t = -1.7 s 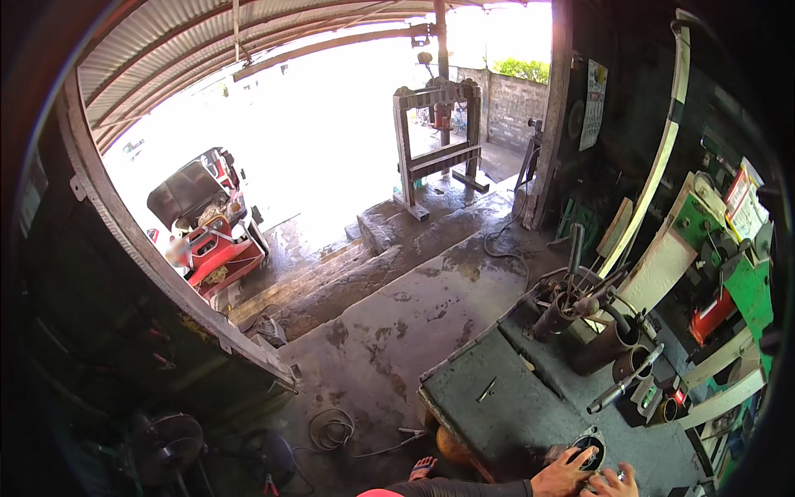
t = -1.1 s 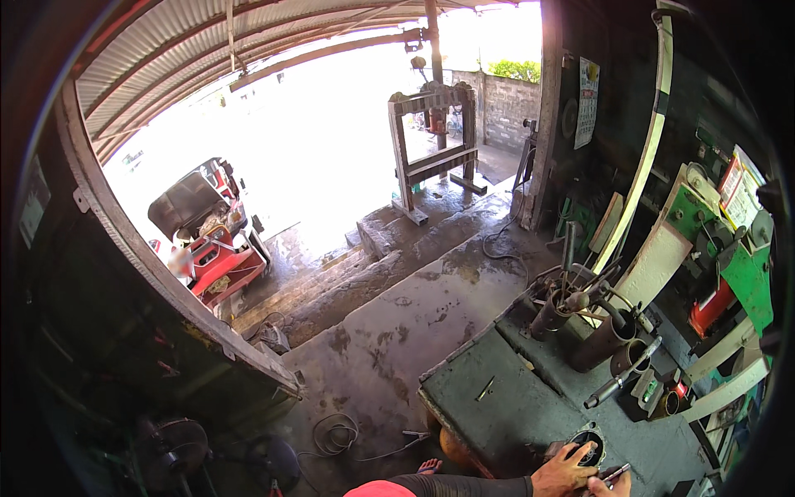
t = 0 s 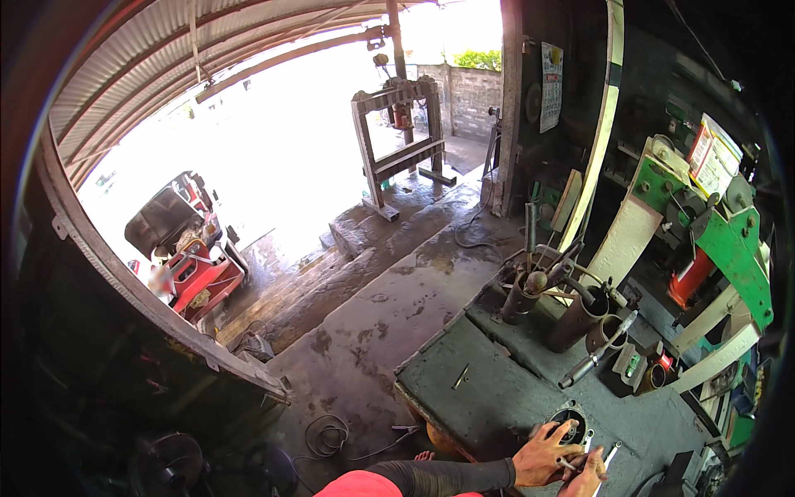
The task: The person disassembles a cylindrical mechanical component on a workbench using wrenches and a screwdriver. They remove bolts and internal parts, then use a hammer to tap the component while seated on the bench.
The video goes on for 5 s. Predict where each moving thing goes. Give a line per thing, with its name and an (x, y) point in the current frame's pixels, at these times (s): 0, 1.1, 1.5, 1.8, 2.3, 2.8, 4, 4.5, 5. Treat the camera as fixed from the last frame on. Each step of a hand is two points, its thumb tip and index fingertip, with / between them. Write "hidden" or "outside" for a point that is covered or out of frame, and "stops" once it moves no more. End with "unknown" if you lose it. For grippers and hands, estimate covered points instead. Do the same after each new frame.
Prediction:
starter motor cast metal drive housing: (570, 426) (568, 428) (567, 428) (568, 426) (569, 426) (568, 426) (559, 434) (585, 440) (580, 431)
long thin through bolt: (568, 465) hidden hidden hidden hidden hidden hidden (465, 376) (465, 376)
left hand: (566, 474)/(580, 456) (572, 475)/(580, 461) (559, 476)/(572, 454) (561, 468)/(573, 456) (563, 470)/(576, 456) (562, 474)/(567, 461) (484, 393)/(483, 372) (550, 454)/(563, 427) (545, 431)/(558, 409)
right hand: (587, 451)/(572, 459) (584, 464)/(583, 455) (569, 473)/(573, 460) (576, 463)/(578, 453) (579, 470)/(581, 462) (633, 480)/(641, 481) (530, 465)/(577, 442) (536, 467)/(571, 452) (542, 474)/(559, 463)

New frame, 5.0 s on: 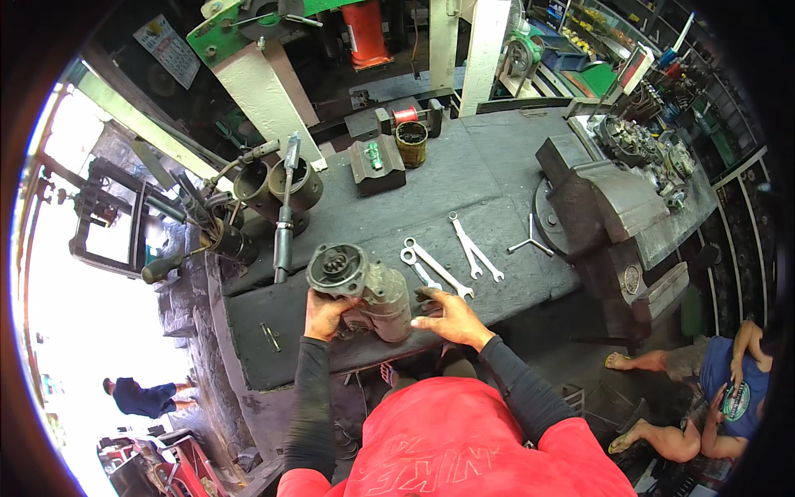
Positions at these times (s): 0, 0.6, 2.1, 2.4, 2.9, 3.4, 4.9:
starter motor cast metal drive housing: (358, 283) (359, 255) stops
cylindrical motor body with brush holder: (391, 323) (392, 298) stops
long thin through bolt: (272, 338) (272, 338) (319, 348) (326, 345) (326, 348) (318, 367) hidden
left hand: (359, 299)/(348, 271) (371, 241)/(350, 258) (298, 351)/(283, 343) (304, 351)/(290, 344) (309, 355)/(297, 348) (300, 376)/(283, 366) (286, 325)/(276, 318)
right hand: (416, 319)/(424, 290) (462, 267)/(460, 260) (338, 349)/(334, 341) (347, 346)/(339, 337) (346, 350)/(341, 338) (330, 373)/(331, 354) (468, 337)/(464, 326)

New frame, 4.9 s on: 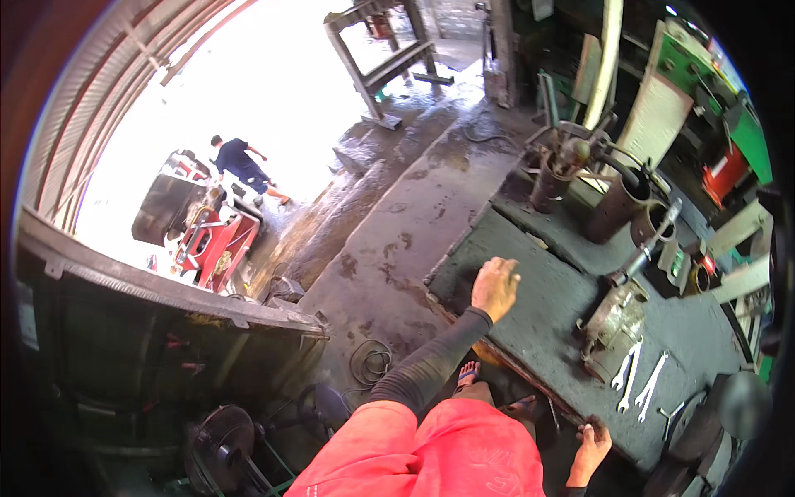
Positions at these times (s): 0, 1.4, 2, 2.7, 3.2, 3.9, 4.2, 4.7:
starter motor cast metal drive housing: (617, 317) (607, 290) (623, 312) (630, 291) (631, 337) (635, 335) (632, 330) (624, 324)
cylindrical motor body with brush holder: (604, 360) (583, 322) (601, 336) (619, 312) (604, 366) (611, 366) (604, 363) (597, 360)
left hand: (516, 278)/(513, 263) (567, 296)/(559, 288) (594, 326)/(586, 283) (604, 326)/(621, 278) (566, 356)/(602, 327) (560, 366)/(597, 333) (559, 365)/(593, 329) (566, 376)/(570, 335)
right hand: (587, 426)/(592, 417) (517, 481)/(513, 480) (529, 479)/(528, 476) (491, 401)/(489, 397) (513, 346)/(509, 347) (507, 357)/(502, 363) (504, 379)/(496, 384) (532, 481)/(540, 480)

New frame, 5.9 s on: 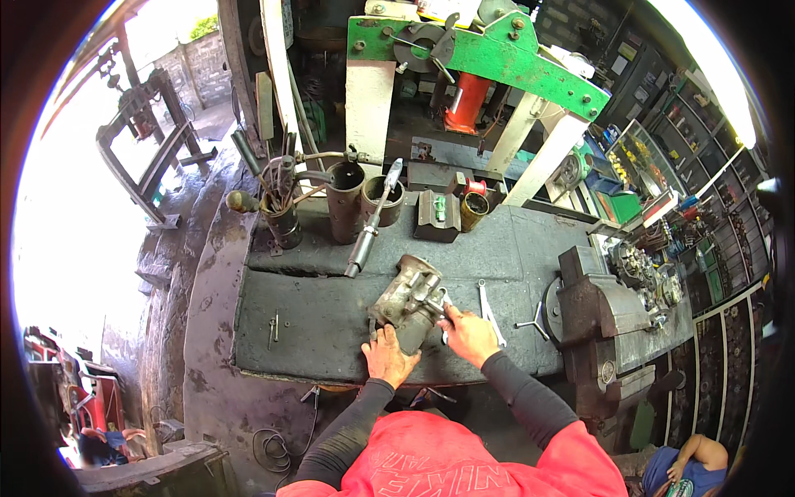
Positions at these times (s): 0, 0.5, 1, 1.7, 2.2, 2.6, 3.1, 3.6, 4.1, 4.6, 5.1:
cylindrical motor body with brush holder: (411, 332) (410, 335) (401, 339) (406, 332) (400, 347) (401, 346) (395, 348) (394, 353) stops
ball-peen hammer with dark handle: (441, 311) (440, 304) (413, 331) (434, 310) (453, 302) (513, 317) (516, 314) (519, 320) stops
left hand: (415, 354)/(388, 325) (414, 356)/(386, 326) (415, 357)/(388, 325) (413, 359)/(386, 325) (401, 374)/(378, 333) (406, 371)/(388, 330) (403, 371)/(382, 331) (408, 370)/(385, 333) (408, 374)/(384, 334) (388, 382)/(359, 339) (406, 380)/(387, 330)
right hand: (439, 325)/(445, 307) (442, 327)/(444, 309) (428, 347)/(426, 327) (436, 331)/(440, 315) (457, 319)/(462, 304) (509, 330)/(522, 319) (497, 335)/(504, 325) (480, 368)/(484, 359) (504, 389)/(506, 382) (494, 403)/(495, 397) (479, 404)/(481, 399)

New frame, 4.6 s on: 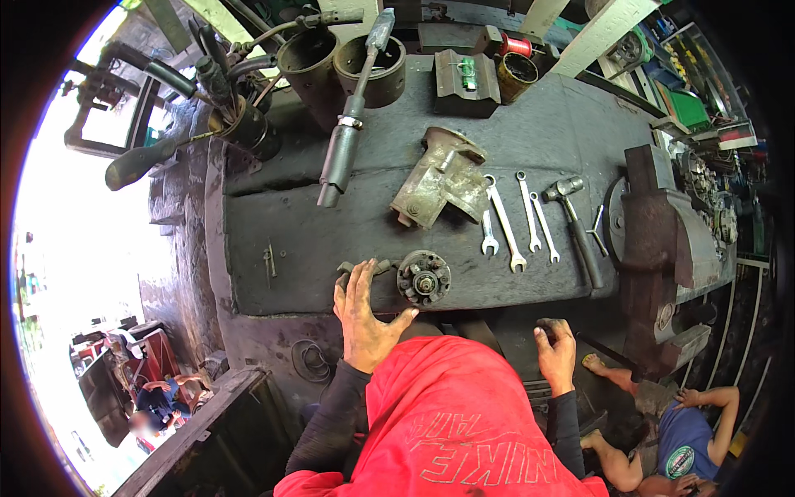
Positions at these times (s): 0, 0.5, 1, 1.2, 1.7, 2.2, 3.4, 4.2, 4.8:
cylindrical motor body with brush holder: (424, 278) (423, 279) (444, 260) (423, 278) (398, 295) (410, 297) (483, 272) (421, 279) (426, 280)
left hand: (412, 313)/(370, 263) (434, 312)/(404, 251) (457, 284)/(429, 230) (440, 301)/(414, 248) (410, 328)/(378, 276) (419, 329)/(397, 282) (482, 294)/(471, 241) (437, 309)/(423, 254) (547, 316)/(549, 262)
right hand: (538, 331)/(541, 323) (521, 332)/(524, 324) (509, 338)/(511, 330) (510, 334)/(513, 327) (505, 327)/(506, 320) (508, 326)/(509, 319) (478, 292)/(496, 253) (473, 312)/(490, 276) (580, 379)/(583, 350)

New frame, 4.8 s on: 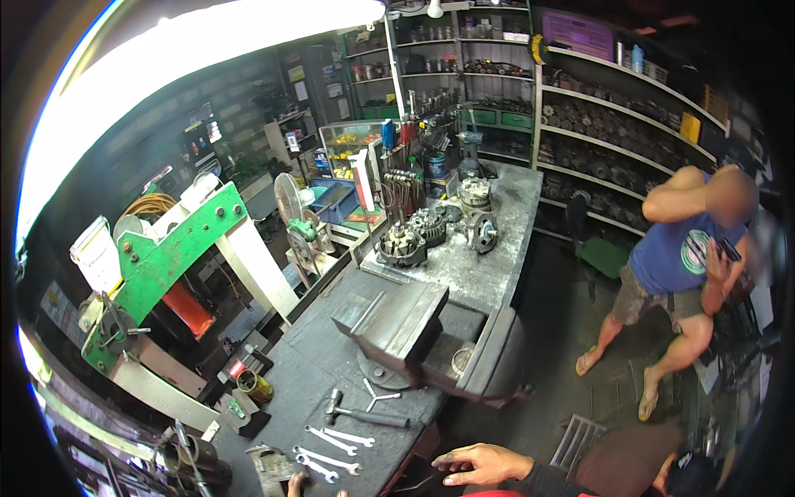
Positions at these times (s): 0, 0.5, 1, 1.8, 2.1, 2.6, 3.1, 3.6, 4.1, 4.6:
blue-handled flat screwdriver: hidden hidden hidden hidden hidden (400, 259) outside outside stops
left hand: (347, 492)/(301, 476) (462, 360)/(418, 356) (446, 376)/(418, 373) (438, 369)/(415, 375) (439, 363)/(417, 366) (414, 467)/(390, 471) outside outside stops
right hand: (447, 482)/(436, 464) (531, 294)/(523, 291) (422, 173)/(419, 165) (371, 117)/(371, 108) unknown

